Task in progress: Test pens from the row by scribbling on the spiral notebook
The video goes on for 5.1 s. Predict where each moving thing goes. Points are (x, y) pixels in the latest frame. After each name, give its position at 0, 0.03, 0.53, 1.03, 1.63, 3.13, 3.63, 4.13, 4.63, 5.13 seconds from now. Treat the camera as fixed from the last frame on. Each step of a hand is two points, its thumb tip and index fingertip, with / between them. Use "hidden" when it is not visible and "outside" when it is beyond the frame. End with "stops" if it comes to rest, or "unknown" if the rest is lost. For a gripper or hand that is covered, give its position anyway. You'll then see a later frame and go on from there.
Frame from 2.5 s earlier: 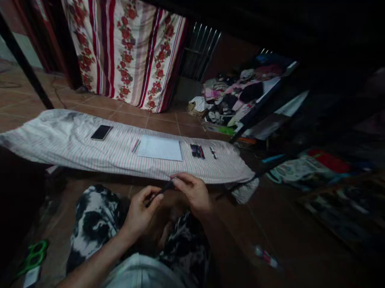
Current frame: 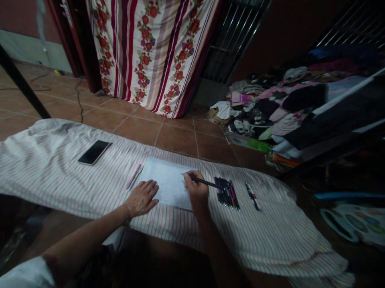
black pen: (202, 182) (199, 177) (167, 155) (164, 159) (163, 160) (163, 159) (163, 159) (164, 161) (165, 163) (231, 178)
right hand: (186, 174)/(187, 176) (183, 171)/(185, 173) (157, 155)/(157, 156) (155, 159)/(155, 161) stops

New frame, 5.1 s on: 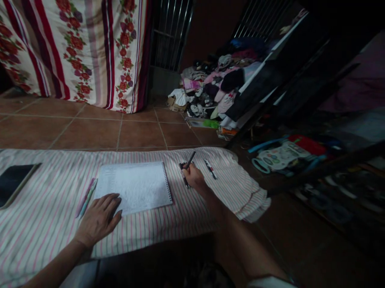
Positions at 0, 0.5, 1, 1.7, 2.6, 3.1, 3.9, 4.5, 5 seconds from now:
black pen: (189, 161) (211, 167) (210, 168) stops
left hand: (120, 212)/(122, 202) (120, 211)/(122, 201) (120, 212)/(122, 201) (120, 211)/(122, 201) (119, 209)/(122, 200) (116, 209)/(119, 201) (83, 212)/(88, 203) (78, 207)/(81, 205) (81, 208)/(81, 206)
right hand: (186, 170)/(184, 168) (212, 174)/(212, 172) (212, 173)/(214, 170) (215, 173)/(217, 172) (174, 191)/(173, 187) (139, 215)/(135, 208) (143, 215)/(136, 208) stops

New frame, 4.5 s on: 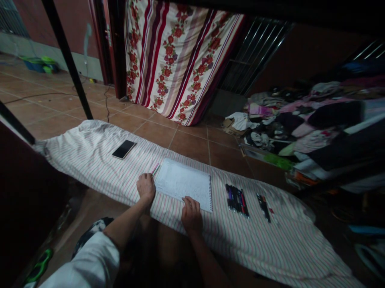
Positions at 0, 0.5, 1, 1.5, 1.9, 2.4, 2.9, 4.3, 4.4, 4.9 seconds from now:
light blue and green pen: (153, 174) (154, 175) (155, 176) (165, 194) (167, 204) (164, 217) (169, 236) (185, 287) (185, 286) (183, 285)
left hand: (151, 177)/(151, 177) (152, 179)/(151, 178) (151, 176)/(150, 176) (158, 198)/(161, 207) (169, 219)/(171, 217) (175, 235)/(172, 231) (188, 272)/(183, 255) outside outside outside/(186, 287)
right hand: (186, 207)/(182, 199) (186, 207)/(182, 198) (186, 207)/(183, 199) (186, 206)/(182, 198) (182, 214)/(179, 206) (193, 241)/(184, 233) (197, 262)/(193, 254) outside outside outside/(200, 284)

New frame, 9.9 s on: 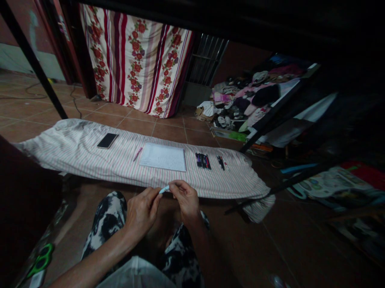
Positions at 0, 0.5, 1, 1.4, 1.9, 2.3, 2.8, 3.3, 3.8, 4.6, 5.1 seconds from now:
light blue and green pen: (162, 190) (162, 189) (161, 190) (161, 197) (151, 214) (148, 216) (156, 208) (162, 174) (170, 160) (172, 156) (171, 155)
left hand: (159, 196)/(163, 190) (158, 194)/(163, 190) (158, 195)/(161, 191) (157, 202)/(162, 196) (147, 219)/(154, 211) (145, 221)/(152, 212) (153, 211)/(159, 203) (160, 177)/(163, 174) (168, 163)/(169, 161) (170, 158)/(171, 158) (169, 157)/(170, 157)
right hand: (170, 184)/(170, 185) (170, 184)/(168, 179) (170, 185)/(169, 184) (170, 192)/(169, 189) (160, 208)/(162, 205) (158, 212)/(160, 207) (166, 202)/(166, 197) (169, 169)/(171, 170) (176, 154)/(176, 156) (176, 152)/(176, 153) (177, 150)/(176, 150)

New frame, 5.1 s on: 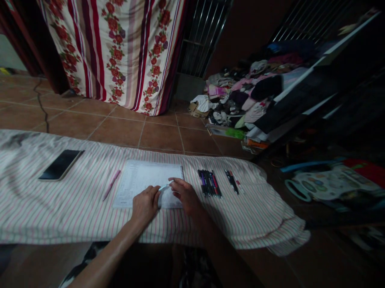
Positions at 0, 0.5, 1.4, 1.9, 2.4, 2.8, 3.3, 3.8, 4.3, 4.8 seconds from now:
light blue and green pen: (161, 189) (161, 187) (159, 184) (158, 185) (158, 188) (158, 188) (152, 188) (151, 188) (154, 189) (155, 189)
left hand: (158, 192)/(160, 189) (159, 190)/(162, 187) (154, 189)/(158, 182) (153, 191)/(157, 183) (154, 192)/(158, 187) (152, 193)/(157, 187) (147, 192)/(152, 188) (146, 193)/(151, 188) (148, 194)/(153, 189) (150, 193)/(155, 189)
right hand: (172, 183)/(169, 180) (172, 179)/(170, 177) (174, 178)/(175, 175) (175, 180)/(173, 176) (171, 185)/(168, 180) (166, 186)/(163, 186) (169, 184)/(166, 184) (165, 185)/(163, 185) (167, 187)/(164, 185) (163, 188)/(160, 189)

